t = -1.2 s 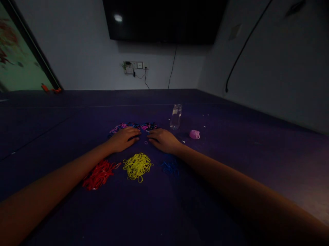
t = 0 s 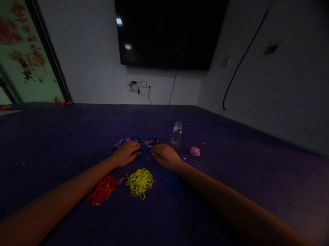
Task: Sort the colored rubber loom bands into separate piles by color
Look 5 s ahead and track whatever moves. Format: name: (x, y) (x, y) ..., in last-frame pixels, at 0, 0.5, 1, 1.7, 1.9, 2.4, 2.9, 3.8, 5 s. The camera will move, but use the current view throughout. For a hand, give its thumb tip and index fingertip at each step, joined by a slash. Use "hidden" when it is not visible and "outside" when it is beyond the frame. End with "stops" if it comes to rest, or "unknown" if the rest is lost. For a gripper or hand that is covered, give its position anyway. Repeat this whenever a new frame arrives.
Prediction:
left hand: (141, 153)/(144, 151) (141, 153)/(143, 151) (141, 152)/(143, 148) (142, 154)/(146, 150) (143, 154)/(146, 150) (142, 154)/(146, 150) (142, 154)/(145, 150) (138, 145)/(143, 146) (177, 198)/(178, 186)
right hand: (153, 154)/(151, 155) (149, 159)/(147, 157) (152, 155)/(150, 154) (153, 154)/(151, 155) (153, 154)/(151, 154) (153, 155)/(151, 155) (153, 154)/(152, 155) (161, 152)/(164, 160) (174, 160)/(172, 170)

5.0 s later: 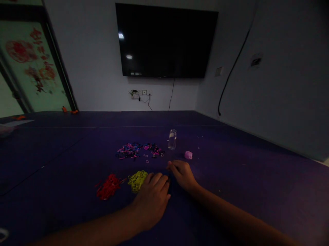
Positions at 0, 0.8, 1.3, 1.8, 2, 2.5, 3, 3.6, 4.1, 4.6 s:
small bunch of blue loom bands: hidden hidden hidden hidden hidden hidden (146, 200) (150, 200) (151, 200) (153, 199)
left hand: (170, 193)/(172, 184) (179, 234)/(172, 228) unknown
right hand: (169, 162)/(168, 171) (164, 152)/(157, 150) (156, 153)/(152, 150) (156, 153)/(153, 150) (157, 152)/(153, 150) (159, 150)/(154, 149) (162, 160)/(162, 163) (165, 178)/(166, 181) (157, 215)/(150, 212) (157, 213)/(153, 211)

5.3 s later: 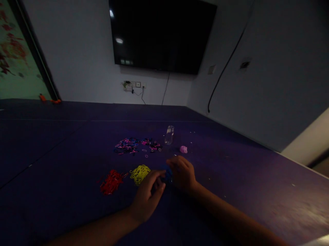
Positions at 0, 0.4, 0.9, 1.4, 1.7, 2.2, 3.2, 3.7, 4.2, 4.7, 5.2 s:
small bunch of blue loom bands: hidden hidden hidden hidden hidden hidden (150, 145) (153, 148) (155, 147) (147, 158) (148, 157)
left hand: (165, 185)/(167, 175) (167, 187)/(171, 189) (163, 181)/(168, 181) (164, 182)/(169, 183) (164, 182)/(169, 183) (165, 182)/(170, 184) (165, 183)/(171, 183) (164, 180)/(168, 182) (164, 181)/(169, 182) (150, 167)/(146, 155) (147, 165)/(148, 156)
right hand: (169, 163)/(166, 164) (156, 145)/(153, 146) (150, 143)/(148, 142) (151, 142)/(149, 145) (149, 142)/(145, 142) (147, 140)/(142, 140) (152, 145)/(150, 146) (157, 150)/(152, 148) (157, 148)/(154, 148) (148, 157)/(148, 157) (148, 156)/(146, 156)

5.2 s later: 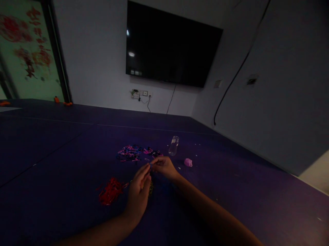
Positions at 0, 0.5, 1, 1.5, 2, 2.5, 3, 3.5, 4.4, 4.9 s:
small bunch of blue loom bands: (151, 167) (157, 160) (171, 175) (167, 180) (167, 181) hidden hidden hidden hidden hidden
left hand: (150, 175)/(150, 165) (144, 165)/(144, 154) (126, 155)/(128, 152) (123, 156)/(126, 154) (122, 154)/(124, 155) (123, 154)/(124, 155) (122, 154)/(124, 155) (122, 154)/(123, 155) (114, 151)/(116, 151) (118, 150)/(121, 151)
right hand: (150, 166)/(149, 166) (157, 158)/(157, 158) (172, 174)/(170, 175) (170, 179)/(167, 178) (171, 179)/(167, 175) (173, 181)/(162, 177) (170, 189)/(157, 187) (168, 195)/(157, 191) (160, 166)/(153, 162) (144, 158)/(141, 159)

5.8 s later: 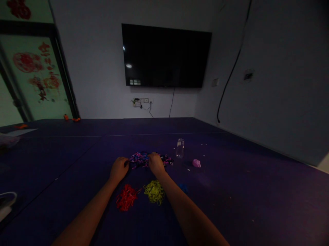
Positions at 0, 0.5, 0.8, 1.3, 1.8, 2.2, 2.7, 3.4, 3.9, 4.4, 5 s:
left hand: (127, 163)/(131, 163) (130, 165)/(136, 162) (129, 165)/(136, 163) (129, 164)/(134, 166) (129, 162)/(133, 163) (127, 164)/(131, 164) (126, 164)/(129, 165) (133, 163)/(137, 164) (136, 165)/(137, 167) stops

